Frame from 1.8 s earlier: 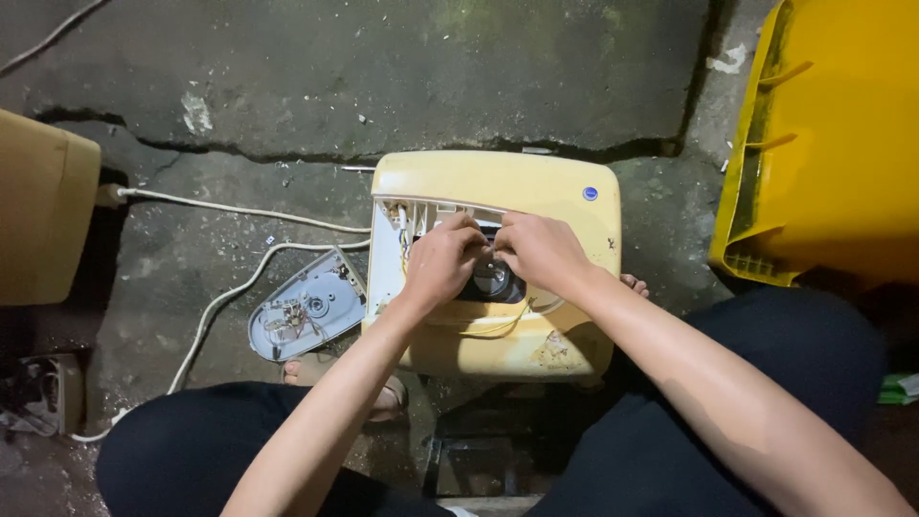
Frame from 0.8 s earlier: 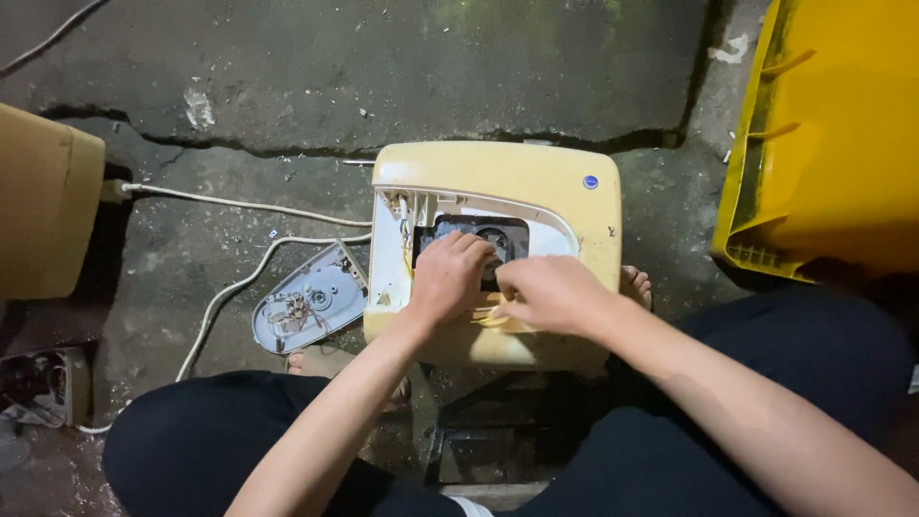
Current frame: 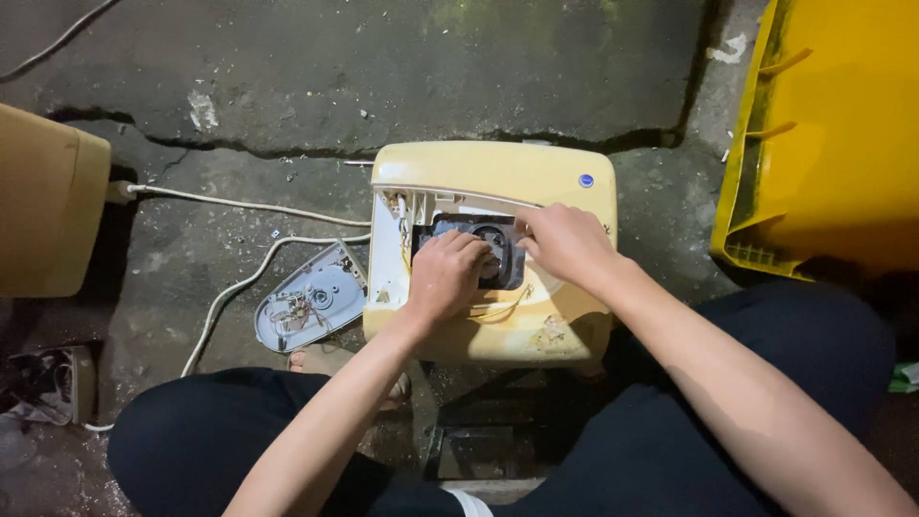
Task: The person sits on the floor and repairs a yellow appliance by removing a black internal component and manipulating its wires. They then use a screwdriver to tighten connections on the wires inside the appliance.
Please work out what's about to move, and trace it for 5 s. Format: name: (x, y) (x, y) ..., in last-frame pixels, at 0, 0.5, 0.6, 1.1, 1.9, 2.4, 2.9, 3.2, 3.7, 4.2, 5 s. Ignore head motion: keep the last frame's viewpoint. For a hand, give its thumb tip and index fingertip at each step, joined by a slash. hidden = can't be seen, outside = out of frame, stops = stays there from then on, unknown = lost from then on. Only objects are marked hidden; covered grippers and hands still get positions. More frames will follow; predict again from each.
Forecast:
flat metal bracket: hidden hidden hidden hidden (349, 272) (324, 264) (287, 253) (328, 246) (414, 235) (421, 254) (418, 256)
left hand: (486, 251)/(486, 251) (486, 250)/(487, 252) (485, 251)/(486, 254) (480, 254)/(480, 250) (327, 263)/(325, 251) (325, 257)/(322, 260) (269, 249)/(268, 250) (294, 236)/(293, 235) (416, 225)/(424, 215) (435, 259)/(428, 243) (384, 263)/(401, 237)
right hand: (526, 242)/(527, 234) (507, 239)/(505, 239) (506, 239)/(502, 241) (500, 239)/(505, 240) (495, 239)/(499, 235) (494, 247)/(498, 246) (493, 247)/(502, 243) (493, 247)/(502, 241) (498, 245)/(499, 246) stops

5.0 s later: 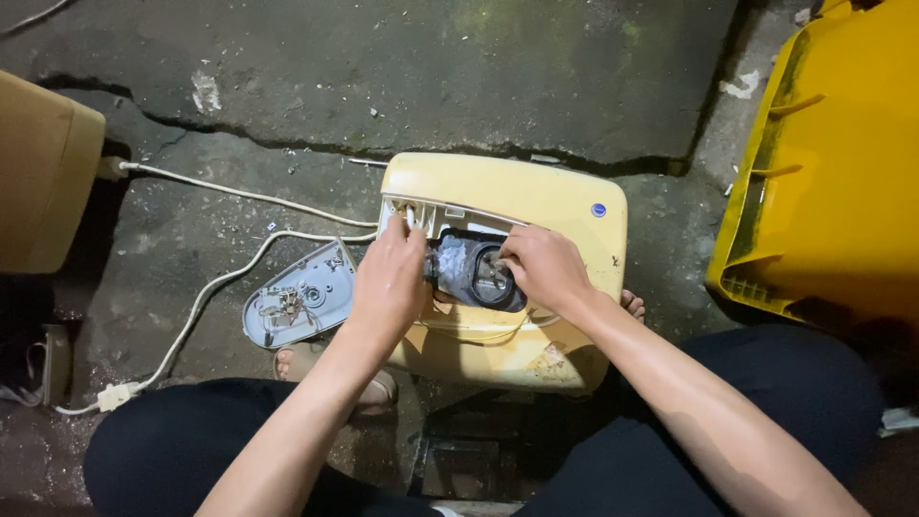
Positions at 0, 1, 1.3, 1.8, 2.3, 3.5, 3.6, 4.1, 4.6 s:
flat metal bracket: (431, 267) (491, 281) (494, 279) (496, 279) (494, 278) stops
left hand: (395, 272)/(413, 246) (470, 294)/(482, 269) (472, 294)/(482, 270) (476, 286)/(481, 258) (480, 261)/(487, 254) (482, 252)/(481, 258) (482, 253)/(481, 257) (473, 246)/(474, 232) (332, 294)/(332, 286)

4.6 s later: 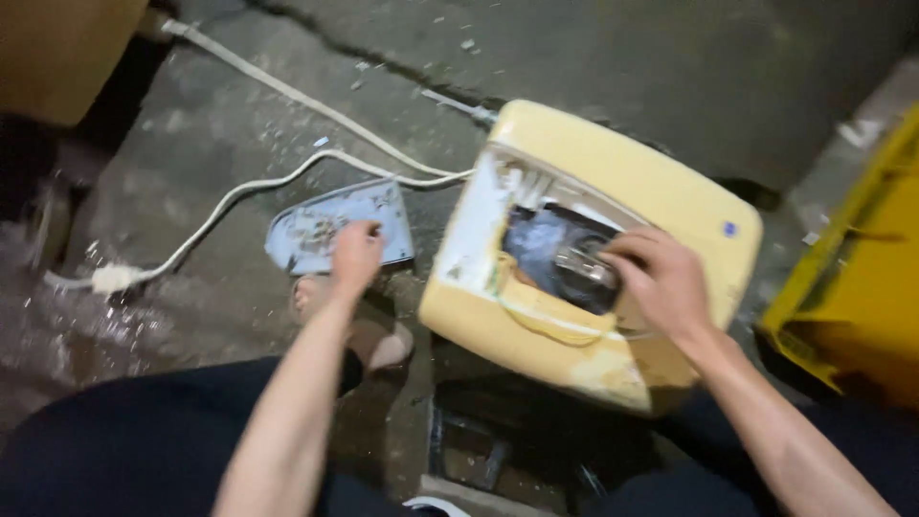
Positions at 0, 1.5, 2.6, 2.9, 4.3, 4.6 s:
round metal flange with bolt: (586, 270) (582, 267) (593, 289) (596, 287) (604, 289) hidden
flat metal bracket: (583, 264) (580, 267) (602, 283) (606, 281) (612, 283) (615, 281)
left hand: (379, 238)/(379, 228) (388, 170)/(386, 167) (602, 281)/(604, 279) (606, 279)/(609, 280) (608, 283)/(624, 271) (611, 284)/(618, 264)
right hand: (607, 262)/(604, 258) (603, 264)/(601, 261) (620, 267)/(615, 261) (622, 267)/(619, 262) stops

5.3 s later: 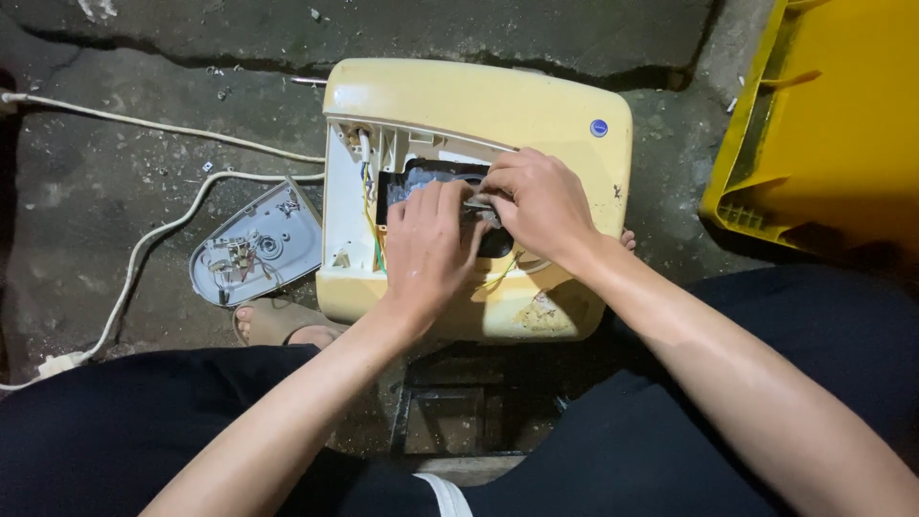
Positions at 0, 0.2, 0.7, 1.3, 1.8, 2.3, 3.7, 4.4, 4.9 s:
yellow appliance: (474, 200) (474, 200) (474, 200) (474, 200) (474, 200) (474, 200) (482, 226) (475, 241) (475, 241)
round metal flange with bolt: hidden hidden hidden hidden hidden (464, 222) (471, 227) (477, 240) hidden
flat metal bracket: (482, 211) (483, 211) (483, 215) (482, 214) (488, 215) (463, 223) (470, 230) (476, 238) (478, 236)
left hand: (489, 229)/(468, 194) (481, 220)/(468, 192) (483, 221)/(477, 190) (477, 225)/(471, 195) (471, 222)/(489, 196) (278, 151)/(269, 143) (329, 183)/(337, 138) (453, 259)/(465, 221) (458, 279)/(470, 219)
right hand: (491, 193)/(486, 194) (490, 193)/(485, 196) (487, 197)/(484, 197) (488, 197)/(485, 195) (491, 197)/(488, 199) (490, 210)/(489, 207) (490, 213)/(484, 215) stops

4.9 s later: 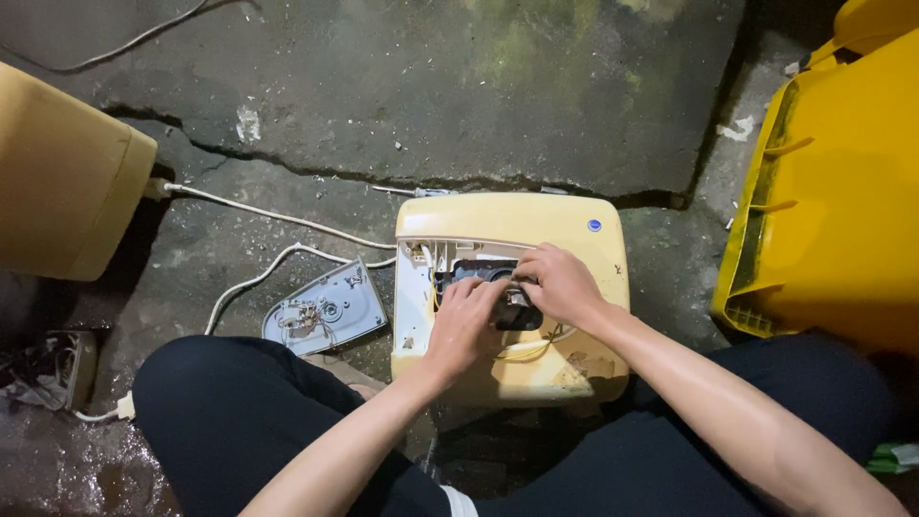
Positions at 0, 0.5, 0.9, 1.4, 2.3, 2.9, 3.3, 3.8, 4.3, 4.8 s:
left hand: (494, 329)/(508, 280) (508, 313)/(508, 282) (508, 314)/(509, 281) (504, 311)/(511, 279) (510, 310)/(509, 284) (514, 303)/(509, 279) stops

